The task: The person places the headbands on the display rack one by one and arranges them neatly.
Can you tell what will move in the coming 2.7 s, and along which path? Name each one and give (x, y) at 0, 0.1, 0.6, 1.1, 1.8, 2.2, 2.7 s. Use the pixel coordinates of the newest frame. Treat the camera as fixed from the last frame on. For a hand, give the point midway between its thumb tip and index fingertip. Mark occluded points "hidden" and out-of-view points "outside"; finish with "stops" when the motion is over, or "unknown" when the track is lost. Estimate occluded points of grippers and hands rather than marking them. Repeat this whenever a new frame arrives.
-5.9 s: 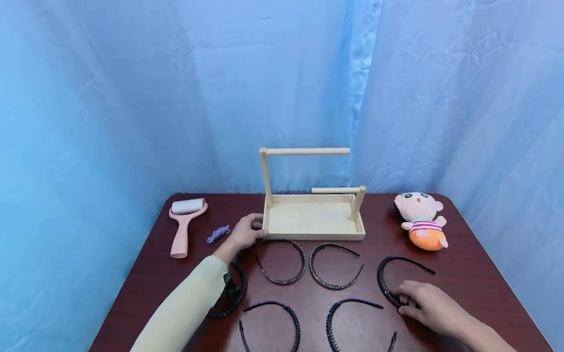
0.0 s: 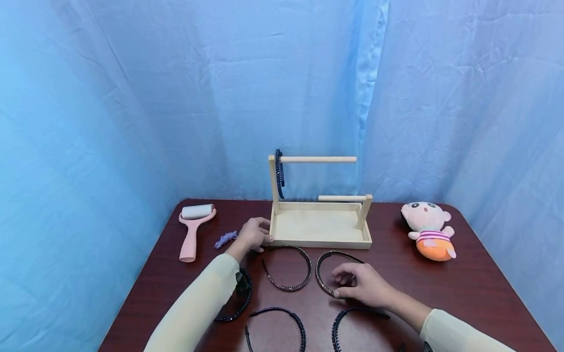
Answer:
rhinestone headband: (336, 272) (336, 272) (335, 272) (335, 272) (334, 265) (344, 251) (361, 207)
right hand: (336, 283) (336, 285) (334, 290) (334, 294) (341, 277) (355, 259) (376, 221)

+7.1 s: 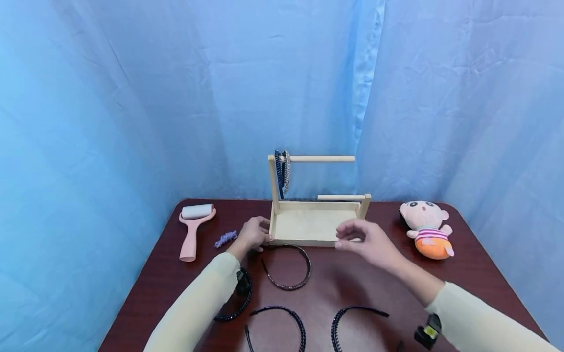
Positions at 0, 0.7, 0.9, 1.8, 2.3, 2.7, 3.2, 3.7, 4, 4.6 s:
black toothed headband: (360, 331) (360, 331) (360, 331) (356, 331) (356, 330) (355, 322) (359, 274) (376, 189) (376, 167) (347, 163)
right hand: (339, 237) (373, 332) (374, 346) outside outside (363, 351) (374, 289) (388, 203) (384, 178) (352, 170)

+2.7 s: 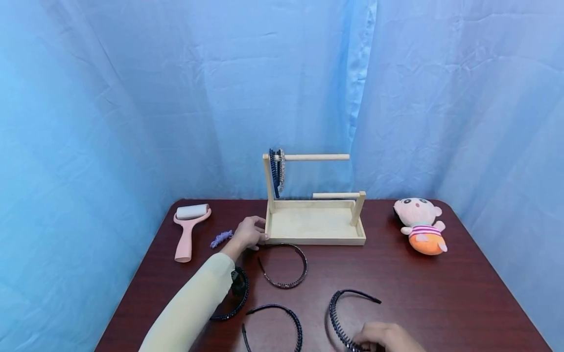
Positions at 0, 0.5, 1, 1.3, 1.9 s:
black toothed headband: (351, 319) (354, 271) (370, 186) (370, 165) (341, 161)
right hand: (359, 347) (370, 286) (382, 200) (378, 176) (347, 169)

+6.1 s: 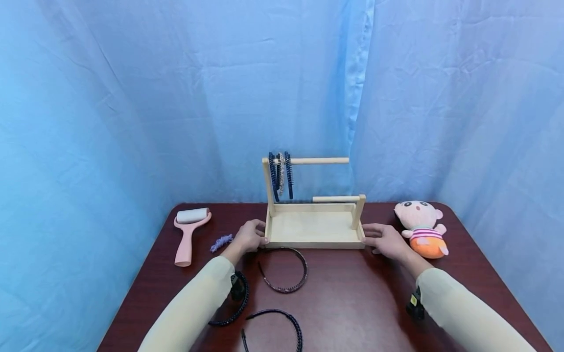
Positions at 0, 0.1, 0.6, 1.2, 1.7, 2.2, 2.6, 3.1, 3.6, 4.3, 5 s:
black beaded headband: (231, 298) (231, 298) (231, 298) (231, 298) (227, 295) (226, 296) (228, 293) (225, 283) (229, 260) (279, 233) (302, 210)
left hand: (273, 231) (272, 231) (264, 233) (240, 283) (237, 316) (239, 320) (236, 318) (231, 301) (229, 275) (275, 249) (306, 222)

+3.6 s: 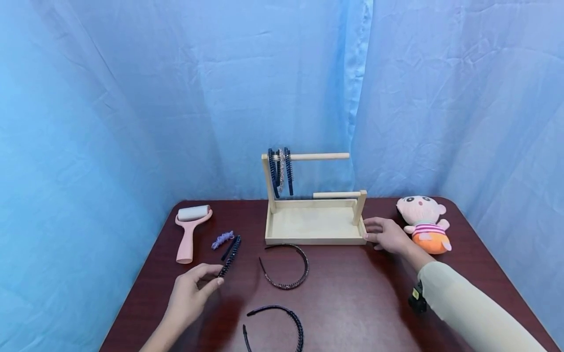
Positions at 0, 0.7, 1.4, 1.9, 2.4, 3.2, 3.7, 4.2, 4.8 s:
black beaded headband: (230, 257) (279, 230) (302, 207) (322, 202) (343, 202) (356, 205) stops
left hand: (230, 272) (275, 246) (307, 218) (330, 209) (351, 208) (361, 209) (352, 221) (313, 232) (288, 272)

